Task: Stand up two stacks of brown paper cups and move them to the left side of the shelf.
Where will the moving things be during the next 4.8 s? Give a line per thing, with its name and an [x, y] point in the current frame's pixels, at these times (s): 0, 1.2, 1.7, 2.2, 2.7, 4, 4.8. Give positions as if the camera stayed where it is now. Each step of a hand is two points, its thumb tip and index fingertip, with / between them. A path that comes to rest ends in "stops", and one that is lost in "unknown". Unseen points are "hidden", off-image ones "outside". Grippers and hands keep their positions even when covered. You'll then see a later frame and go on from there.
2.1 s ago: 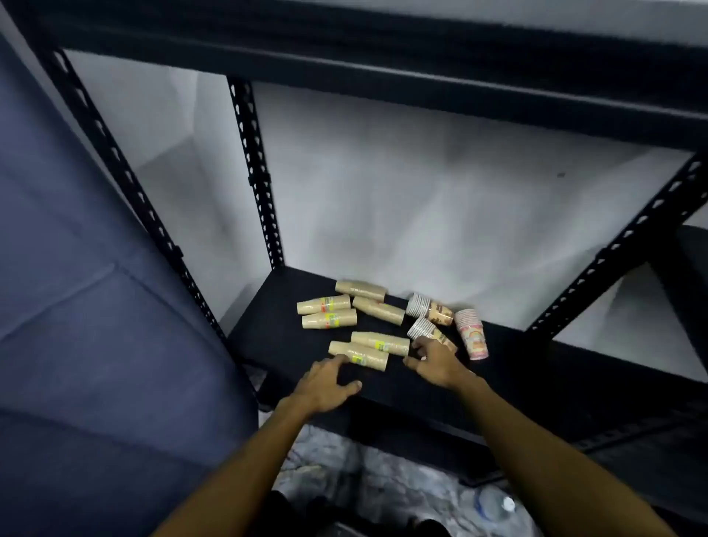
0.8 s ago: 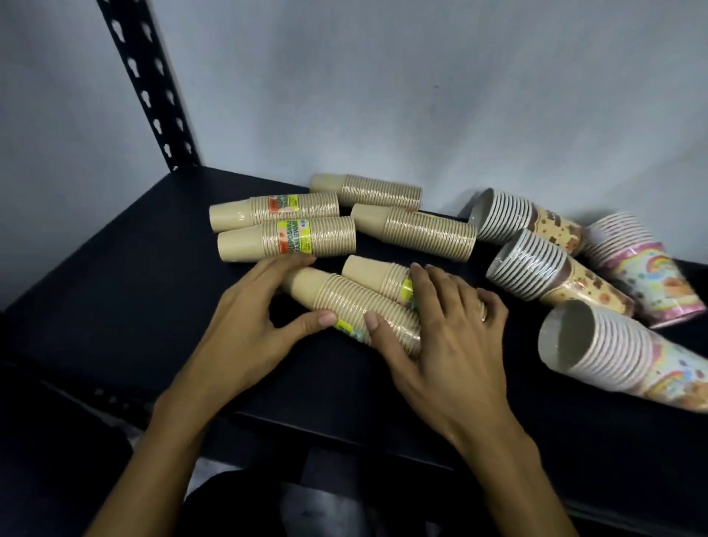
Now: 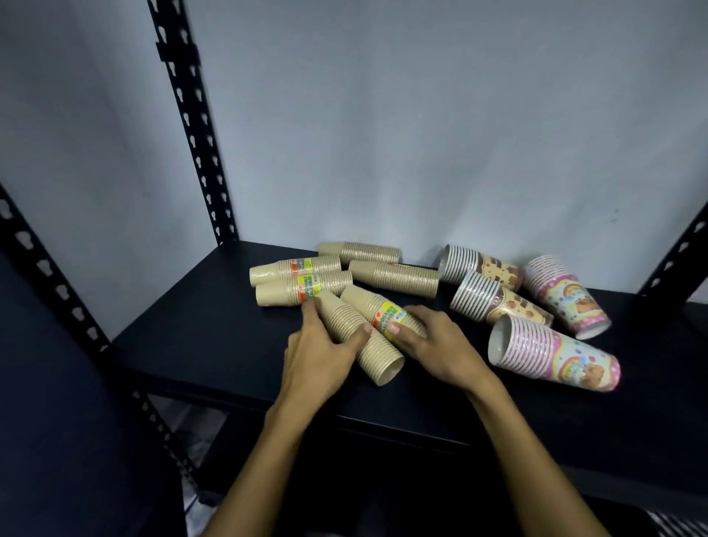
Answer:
stack of brown paper cups: [358, 337] [343, 297] [342, 300] [343, 299] [345, 298] [149, 291] [149, 286]
stack of brown paper cups: [384, 314] [390, 295] [389, 296] [388, 296] [388, 296] [190, 280] [189, 273]
left hand: [371, 323]/[326, 298] [361, 346]/[333, 294] [356, 346]/[333, 296] [361, 349]/[332, 295] [364, 348]/[341, 305] [178, 328]/[147, 301] [184, 321]/[136, 299]
right hand: [388, 326]/[396, 314] [372, 339]/[386, 295] [372, 342]/[386, 299] [372, 344]/[385, 296] [374, 342]/[384, 298] [190, 321]/[203, 289] [190, 323]/[204, 275]

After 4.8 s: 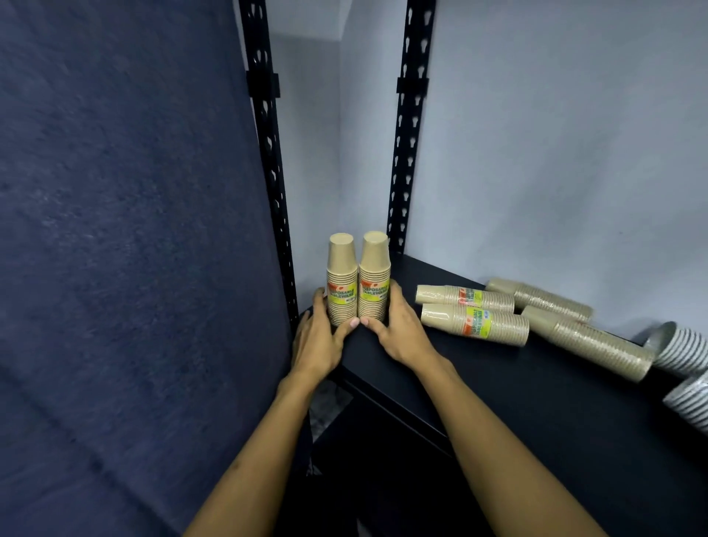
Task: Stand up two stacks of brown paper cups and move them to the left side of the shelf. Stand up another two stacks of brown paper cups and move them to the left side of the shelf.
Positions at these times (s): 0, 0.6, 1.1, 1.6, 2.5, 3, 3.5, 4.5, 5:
stack of brown paper cups: [374, 277] [389, 270] stops
stack of brown paper cups: [465, 297] [465, 297] [465, 297] [467, 289] [487, 298] [481, 302] [479, 300] [479, 301] [456, 311]
stack of brown paper cups: [475, 323] [475, 323] [475, 323] [511, 319] [533, 308] [531, 308] [530, 308] [525, 309] [501, 317]
left hand: [359, 317]/[327, 287] [395, 376]/[383, 353] [453, 296]/[436, 277] [447, 286]/[427, 273] [507, 294]/[486, 253] [487, 322]/[478, 294] [470, 316]/[473, 299] [487, 328]/[470, 298] [467, 343]/[450, 311]
right hand: [362, 321]/[381, 281] [432, 376]/[437, 358] [496, 342]/[499, 313] [519, 335]/[526, 308] [512, 339]/[528, 307] [505, 340]/[521, 305] [499, 343]/[525, 302] [499, 345]/[526, 300] [479, 354]/[498, 315]

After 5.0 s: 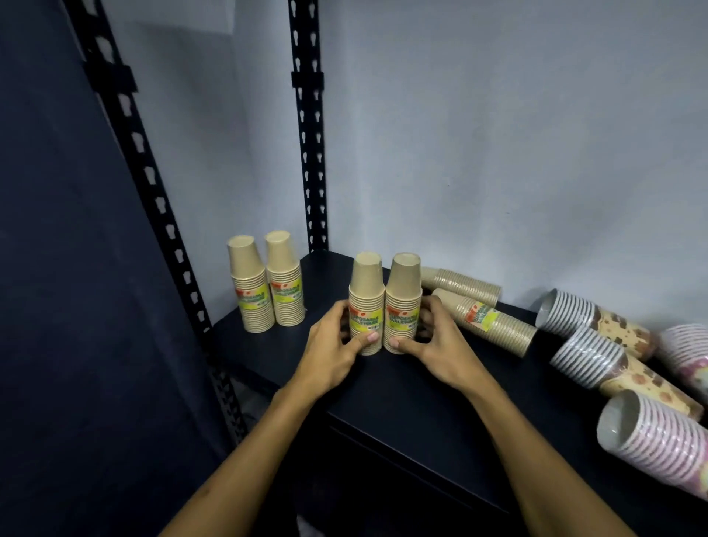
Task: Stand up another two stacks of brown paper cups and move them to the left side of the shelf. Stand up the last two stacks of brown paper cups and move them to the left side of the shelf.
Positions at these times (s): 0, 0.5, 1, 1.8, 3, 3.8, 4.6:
stack of brown paper cups: [366, 302] [277, 309] [262, 304] stops
stack of brown paper cups: [403, 303] [315, 303] [299, 298] stops
stack of brown paper cups: [485, 321] [485, 321] [485, 321] [485, 321] [485, 321] [485, 321] [455, 308]
left hand: [377, 332]/[361, 303] [294, 339]/[274, 308] [279, 337]/[250, 314] [280, 333]/[251, 312] [376, 380]/[363, 352] [456, 279]/[436, 259] [429, 265]/[419, 252]
right hand: [389, 342]/[406, 302] [306, 347]/[317, 315] [292, 339]/[304, 304] [294, 336]/[305, 304] [437, 390]/[451, 364] [490, 377]/[504, 356] [490, 350]/[492, 305]

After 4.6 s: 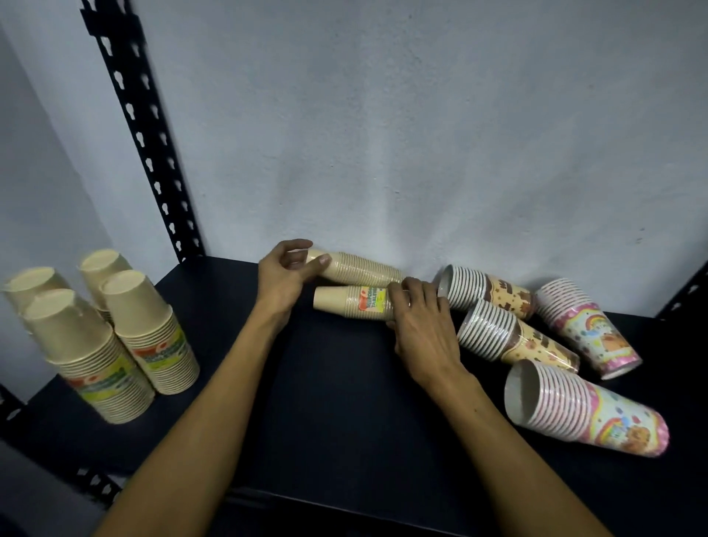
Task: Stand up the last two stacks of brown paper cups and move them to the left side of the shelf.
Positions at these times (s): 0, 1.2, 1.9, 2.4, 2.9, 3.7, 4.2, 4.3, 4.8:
stack of brown paper cups: [354, 269] [327, 271] [356, 277] [360, 277] [360, 279] [336, 302] [228, 359] [201, 372] [134, 376]
stack of brown paper cups: [361, 302] [392, 281] [393, 280] [397, 283] [398, 285] [378, 301] [277, 353] [252, 360] [190, 355]
left hand: [326, 260]/[312, 246] [348, 286]/[328, 270] [364, 305]/[351, 267] [372, 309]/[356, 270] [359, 313]/[356, 282] [338, 337]/[331, 298] [232, 404]/[209, 360] [209, 418]/[182, 376] [151, 419]/[108, 393]
right hand: [401, 339]/[396, 293] [384, 326]/[411, 272] [379, 322]/[407, 268] [379, 322]/[402, 276] [376, 321]/[399, 280] [357, 345]/[373, 302] [261, 401]/[286, 343] [237, 412]/[263, 352] [183, 407]/[210, 359]

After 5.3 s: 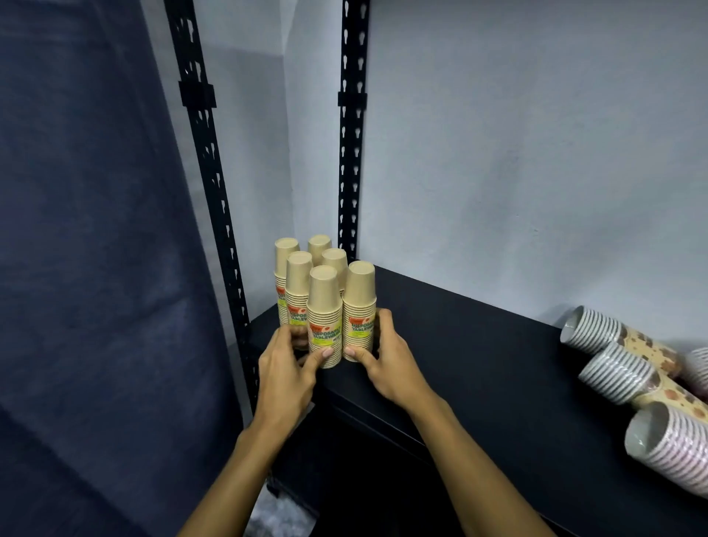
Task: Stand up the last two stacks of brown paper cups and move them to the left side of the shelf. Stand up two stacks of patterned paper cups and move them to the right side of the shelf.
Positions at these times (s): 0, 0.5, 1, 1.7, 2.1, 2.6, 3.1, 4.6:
stack of brown paper cups: [360, 311] [371, 329] stops
stack of brown patterned cups: [639, 382] [639, 382] [639, 382] [639, 382] [672, 384] [676, 386] outside outside
stack of pink patterned cups: [670, 447] [670, 447] [670, 447] [670, 447] outside outside outside outside
left hand: [329, 349]/[311, 331] [359, 380]/[338, 371] [497, 425]/[499, 395] [669, 410]/[662, 386] [669, 386]/[655, 355] [679, 396]/[638, 368] [691, 436]/[662, 396] outside
right hand: [346, 348]/[362, 313] [392, 375]/[409, 356] [537, 477]/[553, 450] outside outside outside outside outside

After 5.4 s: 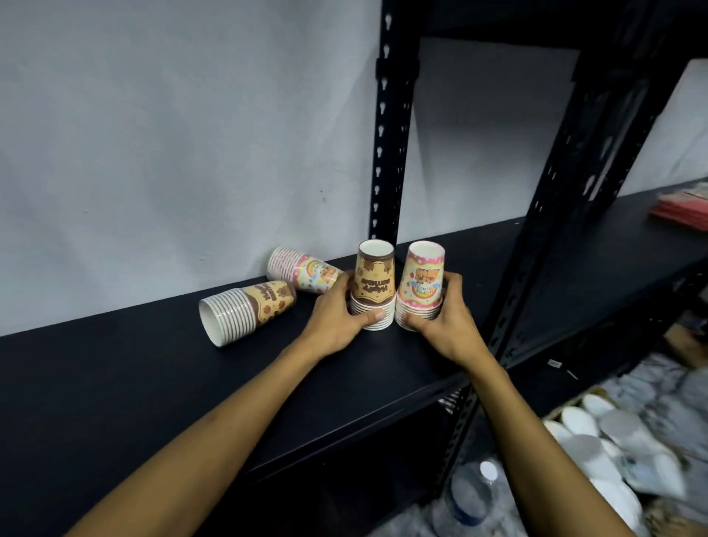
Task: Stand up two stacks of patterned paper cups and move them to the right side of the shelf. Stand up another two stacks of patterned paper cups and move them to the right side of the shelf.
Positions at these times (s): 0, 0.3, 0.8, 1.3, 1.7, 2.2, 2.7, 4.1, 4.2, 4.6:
stack of brown patterned cups: [248, 310] [248, 310] [248, 310] [248, 310] [253, 321] [194, 285] [184, 278] [198, 283] stops
stack of pink patterned cups: [304, 271] [304, 271] [304, 271] [304, 271] [304, 271] [304, 271] [246, 274] [226, 280] stops
left hand: [386, 316]/[363, 277] [385, 311]/[361, 274] [386, 311]/[360, 274] [372, 346]/[346, 292] [301, 332]/[289, 286] [227, 278]/[199, 256] [220, 278]/[189, 258] [231, 313]/[208, 279] stops
right hand: [402, 319]/[431, 277] [406, 314]/[436, 274] [406, 315]/[435, 272] [407, 322]/[461, 287] [397, 349]/[419, 334] [285, 331]/[297, 308] [295, 300]/[295, 258] [244, 314]/[273, 275] stops

